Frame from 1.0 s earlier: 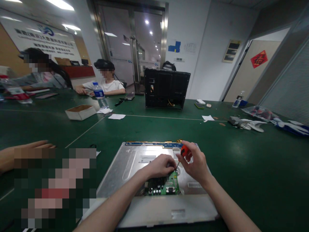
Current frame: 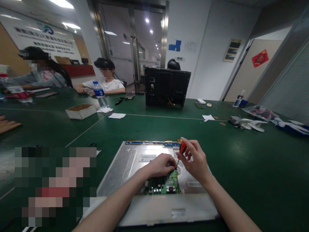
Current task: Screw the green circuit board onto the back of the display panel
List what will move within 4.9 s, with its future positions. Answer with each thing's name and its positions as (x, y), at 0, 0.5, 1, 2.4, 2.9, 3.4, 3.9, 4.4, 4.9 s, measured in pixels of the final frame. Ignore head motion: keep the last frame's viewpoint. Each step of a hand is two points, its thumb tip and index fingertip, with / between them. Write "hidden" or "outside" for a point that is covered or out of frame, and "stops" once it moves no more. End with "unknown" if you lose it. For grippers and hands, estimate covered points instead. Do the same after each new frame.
orange and black screwdriver: (182, 151) (182, 154) (183, 150) (171, 151) (171, 150) (171, 151) (173, 152) stops
right hand: (145, 154)/(145, 140) (144, 156)/(146, 143) (144, 153)/(145, 142) (146, 155)/(148, 151) (148, 154)/(146, 149) (148, 155)/(147, 150) (149, 158)/(145, 153) stops

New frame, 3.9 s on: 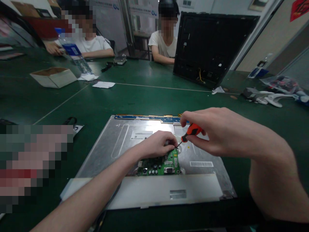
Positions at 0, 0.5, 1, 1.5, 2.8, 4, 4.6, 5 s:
orange and black screwdriver: (190, 133) (192, 135) (192, 135) (194, 133) (197, 131) (197, 129) (194, 133) (194, 133)
right hand: (152, 139)/(148, 131) (152, 141)/(146, 130) (152, 139)/(147, 129) (149, 139)/(147, 129) (151, 136)/(152, 132) (149, 134)/(151, 126) (150, 136)/(151, 130) (150, 137)/(151, 131)

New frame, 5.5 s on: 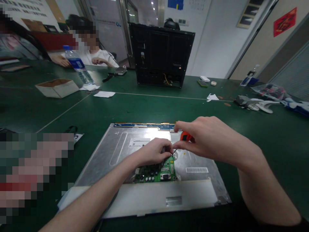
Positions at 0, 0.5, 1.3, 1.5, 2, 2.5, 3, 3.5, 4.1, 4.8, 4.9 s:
right hand: (143, 145)/(144, 137) (144, 142)/(145, 137) (146, 144)/(143, 137) (142, 145)/(142, 137) (143, 143)/(143, 138) (144, 144)/(144, 138) (144, 144)/(144, 138) (144, 140)/(143, 136) (141, 139)/(144, 134) (145, 138)/(143, 134) (144, 139)/(143, 134)

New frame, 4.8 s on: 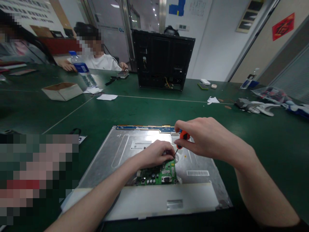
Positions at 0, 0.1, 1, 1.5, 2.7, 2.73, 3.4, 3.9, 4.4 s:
orange and black screwdriver: (183, 138) (183, 138) (183, 137) (187, 135) (223, 133) (222, 133) (222, 137) (224, 141) (219, 155)
left hand: (135, 159)/(138, 161) (135, 159)/(138, 161) (135, 160)/(139, 161) (134, 154)/(138, 153) (124, 172)/(129, 174) (127, 176)/(132, 178) (133, 181)/(141, 181) (133, 185)/(143, 183) (133, 203)/(140, 190)
right hand: (146, 141)/(145, 137) (145, 142)/(144, 136) (146, 141)/(145, 136) (148, 139)/(147, 133) (171, 129)/(170, 132) (170, 129)/(170, 132) (171, 132)/(172, 132) (171, 136)/(173, 133) (167, 144)/(170, 150)

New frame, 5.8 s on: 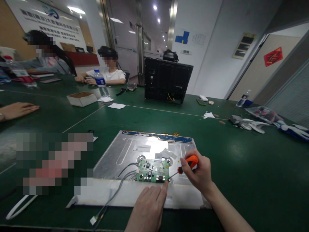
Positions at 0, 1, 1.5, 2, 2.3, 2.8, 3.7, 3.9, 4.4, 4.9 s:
orange and black screwdriver: (185, 166) (183, 166) (180, 166) (179, 166) (180, 166) (182, 162) (178, 161) (177, 162) (172, 167) (174, 166)
left hand: (120, 204)/(133, 184) (121, 203)/(133, 185) (122, 200)/(133, 184) (123, 199)/(133, 183) (124, 196)/(132, 181) (124, 194)/(133, 181) (127, 199)/(135, 184) (128, 200)/(135, 185) (130, 201)/(135, 185) (131, 201)/(135, 185)
right hand: (145, 161)/(149, 163) (145, 168)/(146, 162) (138, 170)/(143, 155) (137, 172)/(142, 156) (136, 170)/(142, 153) (136, 166)/(143, 149) (142, 168)/(144, 150) (140, 166)/(145, 149) (142, 171)/(144, 153) (142, 169)/(144, 151)

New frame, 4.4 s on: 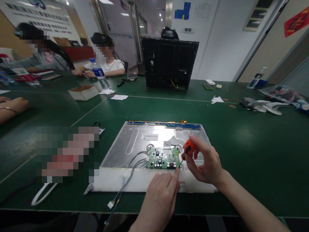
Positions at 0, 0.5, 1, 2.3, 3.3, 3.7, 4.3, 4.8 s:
right hand: (153, 157)/(155, 139) (152, 156)/(154, 136) (149, 156)/(153, 136) (152, 157)/(154, 139) (151, 160)/(151, 142) (148, 161)/(151, 144) stops

